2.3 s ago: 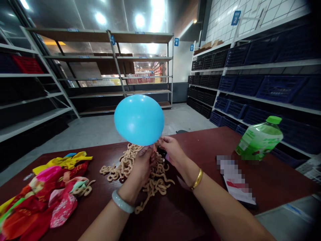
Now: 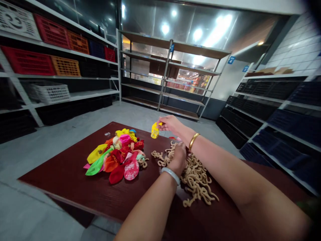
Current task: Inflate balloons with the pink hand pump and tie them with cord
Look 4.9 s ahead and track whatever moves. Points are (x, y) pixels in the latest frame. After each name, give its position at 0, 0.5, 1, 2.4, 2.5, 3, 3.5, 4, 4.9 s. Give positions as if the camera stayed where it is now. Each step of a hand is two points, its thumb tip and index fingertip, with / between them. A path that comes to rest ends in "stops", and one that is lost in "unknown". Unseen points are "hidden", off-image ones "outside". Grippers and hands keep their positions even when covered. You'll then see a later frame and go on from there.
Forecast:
yellow Hello Kitty balloon: (155, 130) (189, 140) (185, 140) (189, 139) (188, 138) (192, 138) (194, 136) (195, 138) (194, 141)
pink hand pump: (230, 189) (230, 189) (233, 182) (214, 163) (215, 162) (216, 163) (216, 162) (220, 166) (215, 165)
left hand: (189, 140)/(191, 141) (190, 138)/(194, 140) (189, 137)/(194, 138) (195, 138)/(195, 137) (196, 138)/(196, 139) (201, 140)/(198, 139) (198, 137)/(201, 136) (205, 141)/(203, 142) (205, 141)/(204, 143)
right hand: (158, 118)/(157, 124) (193, 142)/(192, 144) (211, 159)/(213, 155) (209, 170)/(212, 163) (210, 170)/(211, 161) (210, 169)/(211, 160) (210, 168)/(209, 158) (210, 172)/(207, 160) unknown

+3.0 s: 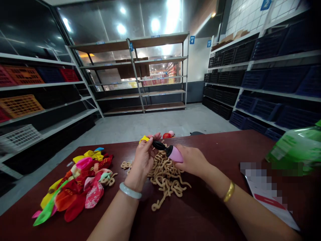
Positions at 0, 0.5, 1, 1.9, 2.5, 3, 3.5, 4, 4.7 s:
yellow Hello Kitty balloon: (144, 139) (145, 137) (145, 139) (144, 142) (131, 143) (120, 141) (121, 144) (133, 146) (126, 139)
pink hand pump: (176, 155) (176, 153) (177, 158) (174, 157) (172, 157) (175, 155) (181, 154) (184, 154) (185, 159)
left hand: (154, 138)/(153, 137) (149, 136)/(155, 133) (156, 138)/(157, 139) (156, 138)/(158, 140) (142, 136)/(142, 139) (131, 135)/(132, 138) (131, 136)/(132, 139) (141, 140)/(142, 142) (139, 137)/(139, 140)

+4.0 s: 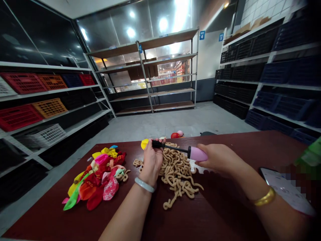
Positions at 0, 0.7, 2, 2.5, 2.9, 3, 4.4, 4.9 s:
yellow Hello Kitty balloon: (145, 144) (138, 138) (135, 137) (138, 137) (140, 140) (141, 140) (145, 133) (136, 132)
left hand: (152, 139)/(153, 141) (151, 136)/(150, 139) (150, 135)/(149, 136) (150, 135)/(155, 135) (151, 136)/(154, 136) (152, 136)/(155, 136) (161, 136)/(165, 135) (150, 135)/(153, 138)
right hand: (199, 162)/(201, 155) (201, 170)/(200, 164) (195, 169)/(192, 161) (195, 168)/(191, 159) (194, 168)/(188, 157) stops

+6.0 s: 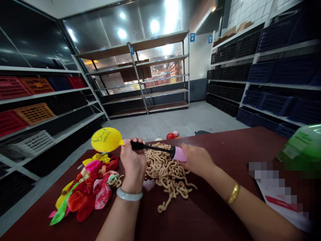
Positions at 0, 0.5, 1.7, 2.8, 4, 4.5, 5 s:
yellow Hello Kitty balloon: (107, 140) (133, 140) (123, 138) (124, 140) (117, 136) (108, 140) (116, 138)
left hand: (131, 138)/(131, 142) (155, 144)/(156, 147) (151, 143)/(155, 148) (152, 142)/(153, 147) (143, 139)/(143, 143) (139, 140)/(140, 144) (148, 142)/(148, 146)
right hand: (179, 160)/(182, 151) (178, 160)/(184, 155) (174, 165)/(179, 158) (174, 163)/(181, 156) (177, 159)/(183, 152) (181, 160)/(186, 154) (175, 162)/(181, 155)

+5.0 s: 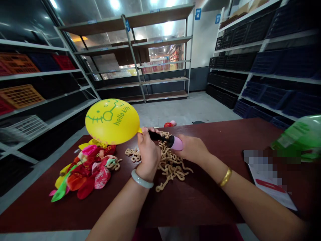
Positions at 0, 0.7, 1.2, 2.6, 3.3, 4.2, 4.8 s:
yellow Hello Kitty balloon: (112, 122) (123, 121) (118, 119) (106, 123) (91, 120) (95, 121) (117, 117)
left hand: (147, 127)/(147, 132) (152, 129)/(153, 133) (128, 123)/(132, 126) (142, 126)/(142, 130) (129, 124)/(129, 127) (138, 126)/(139, 130) (151, 130)/(153, 134)

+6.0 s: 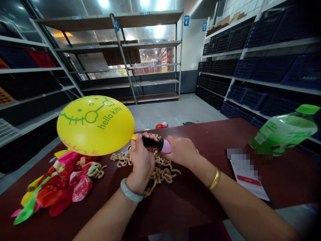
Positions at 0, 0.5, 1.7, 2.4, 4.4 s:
yellow Hello Kitty balloon: (96, 125) (71, 141) (81, 134) (103, 123) (129, 105)
pink hand pump: (165, 146) (169, 145) (169, 146) (164, 149) (180, 147)
left hand: (140, 133)/(142, 137) (114, 128)/(117, 132) (122, 130)/(125, 134) (139, 133)/(142, 135) (140, 130)/(140, 132)
right hand: (161, 151)/(168, 144) (166, 151)/(173, 144) (167, 153)/(173, 146) (161, 154)/(159, 142) (156, 127)/(153, 128)

